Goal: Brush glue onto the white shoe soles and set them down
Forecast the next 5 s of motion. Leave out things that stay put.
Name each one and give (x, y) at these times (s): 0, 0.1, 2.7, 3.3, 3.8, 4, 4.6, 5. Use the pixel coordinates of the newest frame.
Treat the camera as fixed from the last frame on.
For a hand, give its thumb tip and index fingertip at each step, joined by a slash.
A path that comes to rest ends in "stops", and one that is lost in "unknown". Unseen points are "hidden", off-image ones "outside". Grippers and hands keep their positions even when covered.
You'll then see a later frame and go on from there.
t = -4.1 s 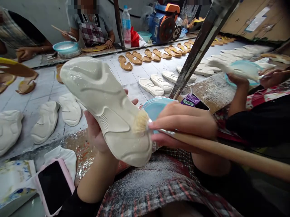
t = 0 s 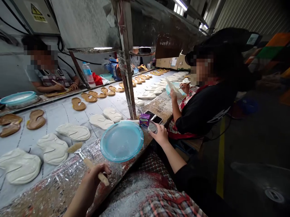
wooden-handled glue brush: (89, 163) (89, 165) (104, 158) (140, 128) (133, 129) (139, 126) (141, 121) (135, 126)
white shoe sole: (101, 122) (101, 122) (101, 122) (101, 122) (94, 121) (90, 120) (99, 128) (110, 120)
small round clear container: (153, 127) (152, 128) (138, 119) stops
left hand: (105, 162)/(108, 174) (102, 162)/(106, 174) (115, 157)/(112, 167) (97, 131)/(97, 131) unknown

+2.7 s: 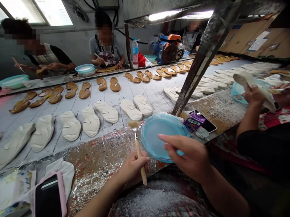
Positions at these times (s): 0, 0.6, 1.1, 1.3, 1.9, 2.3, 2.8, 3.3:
wooden-handled glue brush: (139, 154) (190, 135) (176, 130) (187, 131) (207, 131) (221, 149) (238, 160) (237, 134)
white shoe sole: (131, 109) (131, 109) (132, 106) (132, 104) (146, 119) (165, 114) (160, 113) (169, 107)
left hand: (151, 159)/(146, 169) (133, 115)/(131, 115) unknown

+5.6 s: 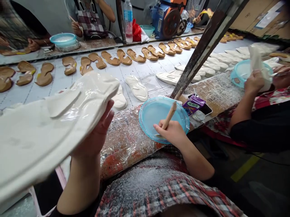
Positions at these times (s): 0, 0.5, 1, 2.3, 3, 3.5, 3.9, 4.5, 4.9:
wooden-handled glue brush: (167, 121) (202, 165) (204, 166) (251, 144) (235, 123) (208, 109) (211, 107) (280, 111) (283, 116)
white shoe sole: (57, 127) (123, 110) (94, 88) (125, 112) (93, 99) stops
white shoe sole: (119, 98) (119, 98) (119, 98) (119, 98) (119, 98) (124, 90) (162, 87) (197, 81) (216, 65)
left hand: (78, 110)/(89, 97) (97, 103)/(132, 89) (110, 105)/(94, 100) (111, 94)/(134, 84) (89, 93)/(102, 87) (123, 89)/(123, 88) (140, 88)/(156, 90) (169, 97)/(178, 96) (175, 83)/(194, 86)
right hand: (154, 125)/(164, 133) (157, 146)/(157, 139) (162, 145)/(165, 142) (204, 140)/(194, 144) (187, 119)/(186, 120) (183, 110)/(187, 116) (188, 110)/(193, 118) (220, 108)/(215, 110) (229, 113)/(229, 116)

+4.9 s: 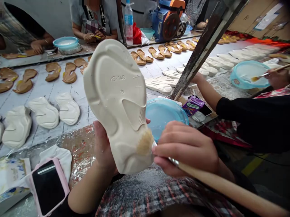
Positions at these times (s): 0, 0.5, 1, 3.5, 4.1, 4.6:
wooden-handled glue brush: (208, 180) (225, 170) (229, 140) (233, 133) (242, 127) (285, 119)
white shoe sole: (120, 107) (122, 107) (133, 97) (134, 76) (144, 95) (156, 98)
left hand: (95, 118)/(138, 113) (97, 105)/(131, 97) (108, 97)/(137, 88) (145, 92)/(148, 82) (128, 90)/(138, 73) (144, 80)/(157, 74)
right hand: (156, 161)/(158, 163) (174, 164)/(169, 161) (174, 141)/(172, 142) (196, 123)/(194, 121) (198, 113)/(198, 112) (230, 112)/(218, 119)

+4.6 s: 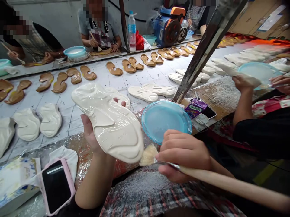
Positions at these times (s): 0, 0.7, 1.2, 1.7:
wooden-handled glue brush: (213, 179) (190, 185) (199, 145) (186, 129)
white shoe sole: (110, 122) (112, 123) (43, 116) (43, 116)
left hand: (81, 110)/(110, 97) (90, 111)/(112, 101) unknown
right hand: (157, 159)/(158, 158) (143, 159)/(147, 161) (164, 135)/(164, 140) (165, 125)/(164, 131)

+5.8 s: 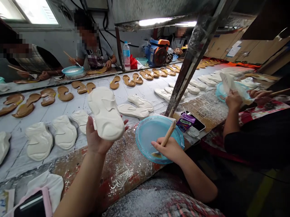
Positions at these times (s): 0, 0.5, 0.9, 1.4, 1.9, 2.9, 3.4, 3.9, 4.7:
wooden-handled glue brush: (165, 139) (191, 145) (190, 157) (200, 179) (197, 152) (202, 142) (208, 154) (178, 136) (188, 159)
white shoe sole: (106, 113) (123, 131) (136, 129) (124, 128) (133, 118) (144, 133) (122, 139) (102, 146) (113, 98)
left hand: (96, 113)/(109, 108) (107, 128)/(135, 129) (118, 134)/(144, 132) (107, 123)/(138, 125) (118, 116)/(141, 114) (138, 129)/(145, 118) unknown
right hand: (153, 139)/(161, 147) (159, 149)/(160, 155) (142, 151)/(141, 146) (161, 162)/(158, 166) (159, 151)/(154, 148) (163, 128)/(163, 123) (163, 144)/(163, 141) (162, 135)/(170, 145) (164, 151)/(162, 148)

